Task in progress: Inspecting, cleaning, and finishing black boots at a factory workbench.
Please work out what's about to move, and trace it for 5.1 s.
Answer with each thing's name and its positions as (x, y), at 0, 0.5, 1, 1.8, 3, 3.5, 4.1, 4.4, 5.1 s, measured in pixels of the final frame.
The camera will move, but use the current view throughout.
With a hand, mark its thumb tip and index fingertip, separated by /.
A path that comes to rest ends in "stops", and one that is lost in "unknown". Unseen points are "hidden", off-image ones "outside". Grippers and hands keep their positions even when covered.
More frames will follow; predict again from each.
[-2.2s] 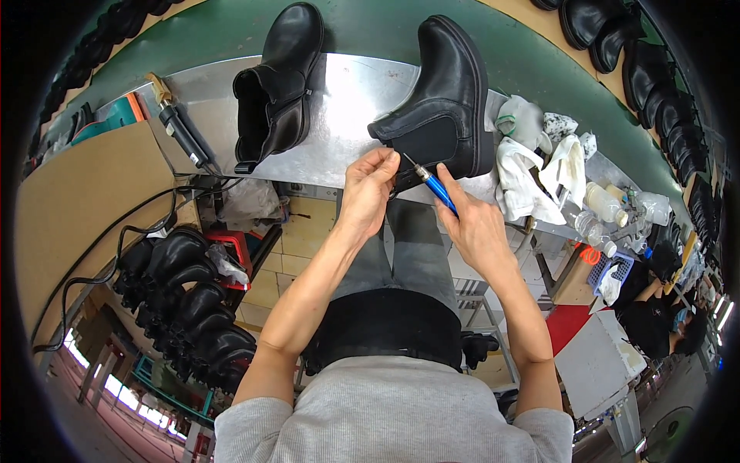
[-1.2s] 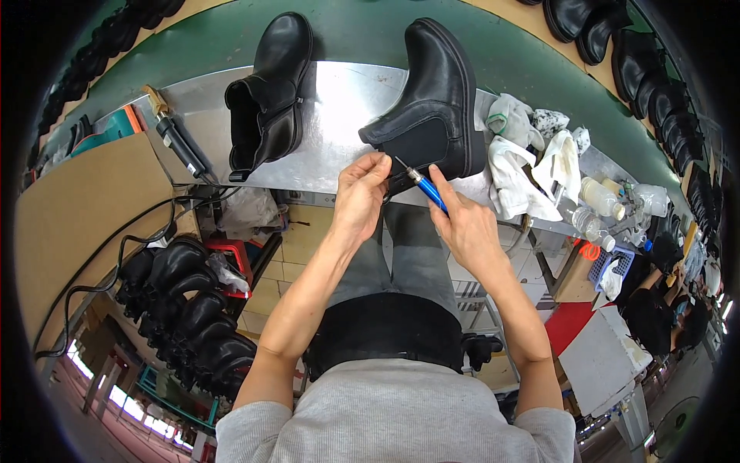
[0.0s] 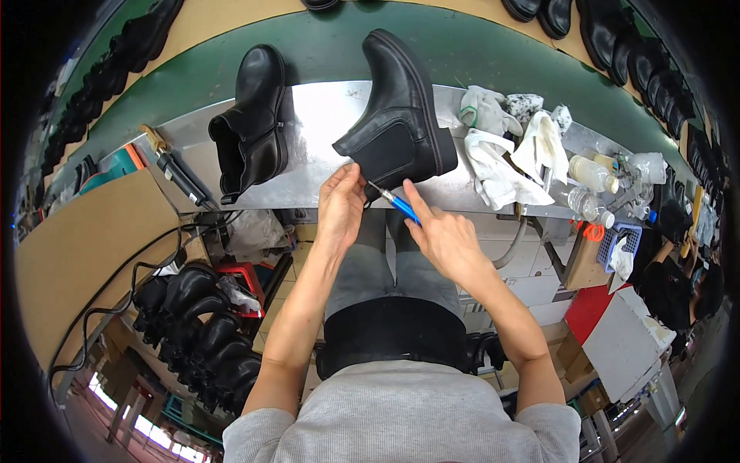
blue pen-shaped tool: (398, 204) (466, 273) (608, 260) (661, 232) hidden hidden hidden hidden hidden
black ankle boot: (251, 125) (251, 125) (251, 125) (251, 125) (255, 119) (293, 111) (234, 43) (231, 85) (275, 111)
black ankle boot: (395, 119) (408, 132) (408, 132) (408, 132) (382, 123) (394, 109) (325, 29) (368, 50) (344, 105)
left hand: (357, 166)/(360, 165) (474, 298)/(488, 260) (567, 285)/(576, 259) (480, 406)/(492, 400) (245, 118)/(254, 121) (290, 115)/(290, 96) (220, 62)/(262, 68) (247, 110)/(219, 69) (258, 90)/(282, 97)
right hand: (416, 223)/(419, 179) (469, 291)/(470, 270) (596, 263)/(586, 265) (652, 233)/(654, 224) (378, 137)/(417, 91) (402, 105)/(399, 92) (353, 21)/(320, 43) (402, 75)/(370, 73) (361, 87)/(385, 72)

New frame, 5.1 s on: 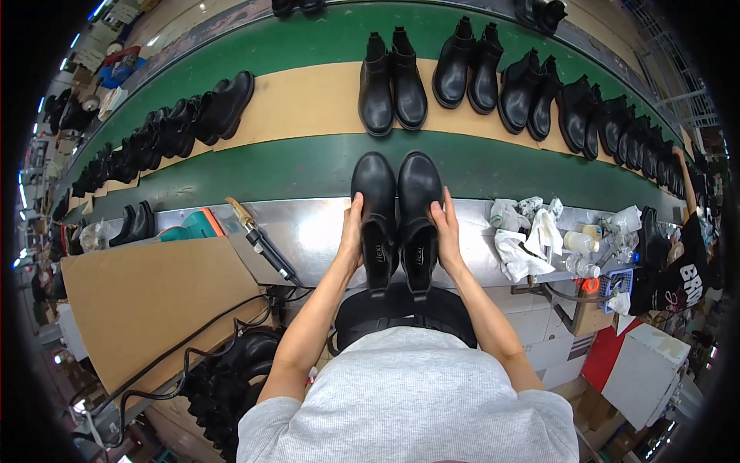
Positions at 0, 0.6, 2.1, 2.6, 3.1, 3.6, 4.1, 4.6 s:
black ankle boot: (375, 215) (362, 227) (359, 220) (359, 220) (349, 233) (363, 233) (358, 223) (349, 201)
black ankle boot: (420, 215) (423, 228) (441, 265) (446, 264) (469, 232) (443, 234) (443, 243) (434, 234)
left hand: (361, 197)/(368, 202) (366, 195)/(339, 173) (476, 281)/(486, 228) (467, 268)/(481, 220) (360, 226)/(325, 190) (338, 235)/(364, 188) (355, 231)/(353, 179) (442, 188)/(417, 192)
right hand: (435, 206)/(443, 191) (412, 202)/(432, 172) (437, 219)/(417, 202) (431, 216)/(415, 199) (486, 183)/(472, 170) (435, 209)/(464, 184) (425, 179)/(459, 153) (433, 234)/(431, 218)

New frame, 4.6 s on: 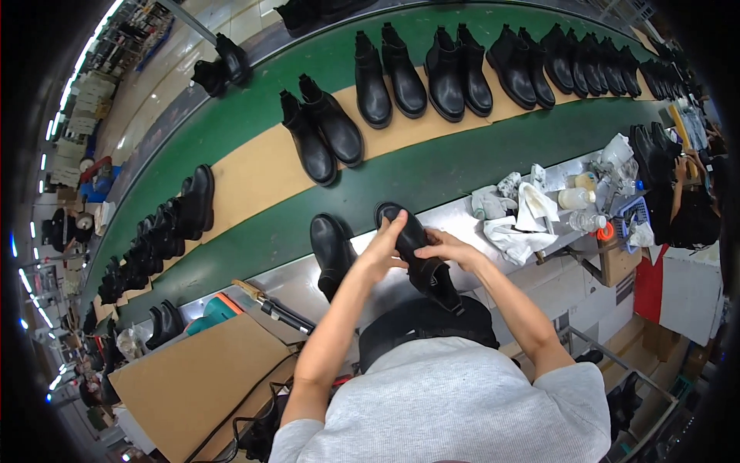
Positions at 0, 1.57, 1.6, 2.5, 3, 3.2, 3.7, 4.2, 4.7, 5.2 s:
black ankle boot: (332, 255) (332, 255) (332, 255) (339, 268) (321, 259) (333, 261) (327, 258) (203, 185) stops
black ankle boot: (417, 255) (395, 253) (398, 245) (423, 225) (444, 205) (404, 230) (360, 249) (228, 178) stops
black ankle boot: (309, 141) (309, 141) (309, 141) (309, 141) (309, 141) (309, 141) (309, 141) (309, 141) (294, 142) (347, 165)
black ankle boot: (333, 123) (333, 123) (333, 123) (333, 123) (333, 123) (333, 123) (333, 123) (333, 123) (319, 129) (354, 221)
left hand: (406, 211)/(393, 218) (369, 213)/(373, 207) (384, 209)/(371, 212) (322, 295)/(327, 282) (308, 289)/(314, 272) (319, 299)/(319, 283) (347, 283)/(344, 287) (213, 190)/(209, 194) (299, 108)/(292, 108) (357, 228)/(354, 224)
right hand: (417, 255)/(415, 236) (420, 201)/(421, 186) (424, 213)/(421, 201) (452, 230)/(436, 214) (456, 229)/(444, 216) (442, 240)/(418, 215) (376, 282)/(363, 257) (449, 279)/(444, 237) (443, 283)/(439, 237) (435, 163)/(431, 146)

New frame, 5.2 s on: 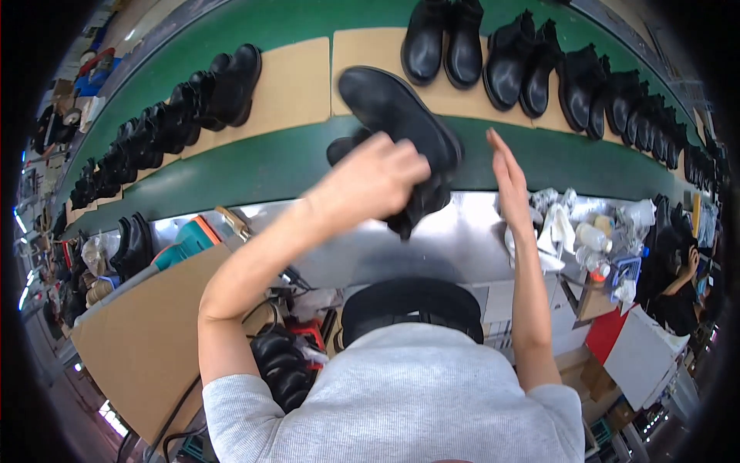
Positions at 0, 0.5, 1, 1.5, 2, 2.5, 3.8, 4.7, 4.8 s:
black ankle boot: (399, 119) (431, 224) (453, 194) (401, 202) (455, 204) (463, 205) (415, 141) (452, 219) (452, 219)
black ankle boot: (387, 185) (372, 235) (411, 224) (368, 175) (368, 204) (368, 218) (367, 141) (394, 209) (399, 208)
left hand: (392, 199)/(389, 192) (326, 223)/(353, 231) (338, 197)/(376, 199) (387, 213)/(401, 202) (363, 213)/(372, 193) (387, 224)/(394, 206) (342, 162)/(360, 176) (358, 219)/(388, 224) (358, 219)/(387, 223)
right hand: (494, 156)/(493, 134) (435, 214)/(448, 209) (463, 204)/(428, 203) (453, 193)/(436, 191) (468, 190)/(435, 192) (471, 226)/(466, 206) (449, 157)/(435, 170) (563, 256)/(566, 252) (553, 254)/(555, 250)

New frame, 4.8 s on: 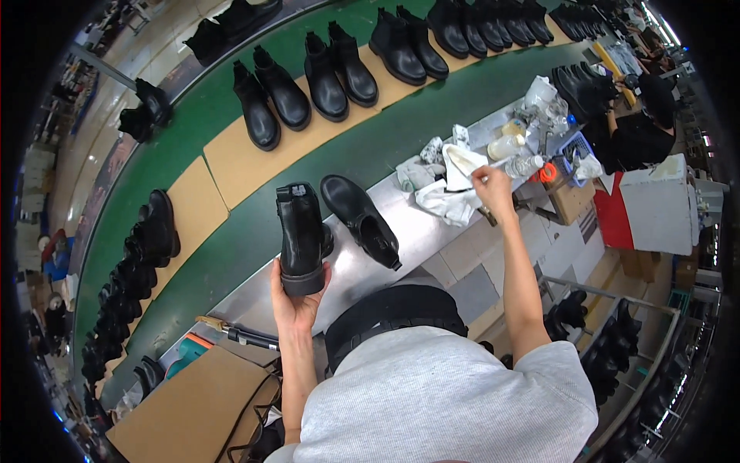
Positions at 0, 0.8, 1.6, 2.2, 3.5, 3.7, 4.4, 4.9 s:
black ankle boot: (302, 237) (301, 224) (343, 289) (347, 302) (341, 301) stops
white cloth: (449, 203) (477, 253) (486, 214) (524, 211) (383, 327) (384, 328) (389, 326) (392, 327)
small clear plastic bottle: (524, 167) (524, 167) (520, 183) (507, 173) (514, 172) stops
left hand: (272, 262)/(298, 253) (251, 243)/(271, 239) (297, 269)/(302, 266) (294, 291)/(311, 284) (330, 280)/(332, 278) (330, 281)/(332, 279) (329, 288)/(332, 283) (326, 296)/(329, 288)
right hand: (472, 184)/(472, 180) (502, 232)/(504, 232) (509, 214)/(511, 196) (519, 196)/(504, 173) (373, 305)/(379, 300) (374, 302)/(379, 299) (369, 302)/(375, 302) (364, 309)/(371, 307)

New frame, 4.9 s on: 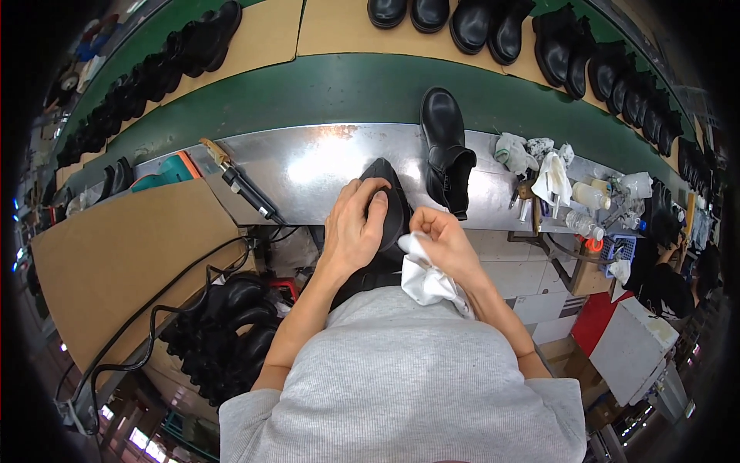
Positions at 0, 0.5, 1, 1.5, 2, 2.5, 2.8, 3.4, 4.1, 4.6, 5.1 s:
left hand: (381, 197)/(384, 190) (374, 200)/(379, 191) (373, 201)/(378, 193) (373, 202)/(378, 192) (374, 200)/(379, 191) (374, 199)/(379, 190) (373, 199)/(378, 189) (371, 200)/(376, 190) (368, 204)/(375, 194) stops
right hand: (407, 236)/(415, 239) (401, 233)/(411, 234) (399, 237)/(404, 242) (399, 238)/(407, 242) (398, 239)/(407, 241) (402, 224)/(406, 235) (399, 229)/(403, 237) (400, 227)/(401, 238) (398, 222)/(401, 235) (395, 246)/(402, 245) (397, 232)/(402, 239)

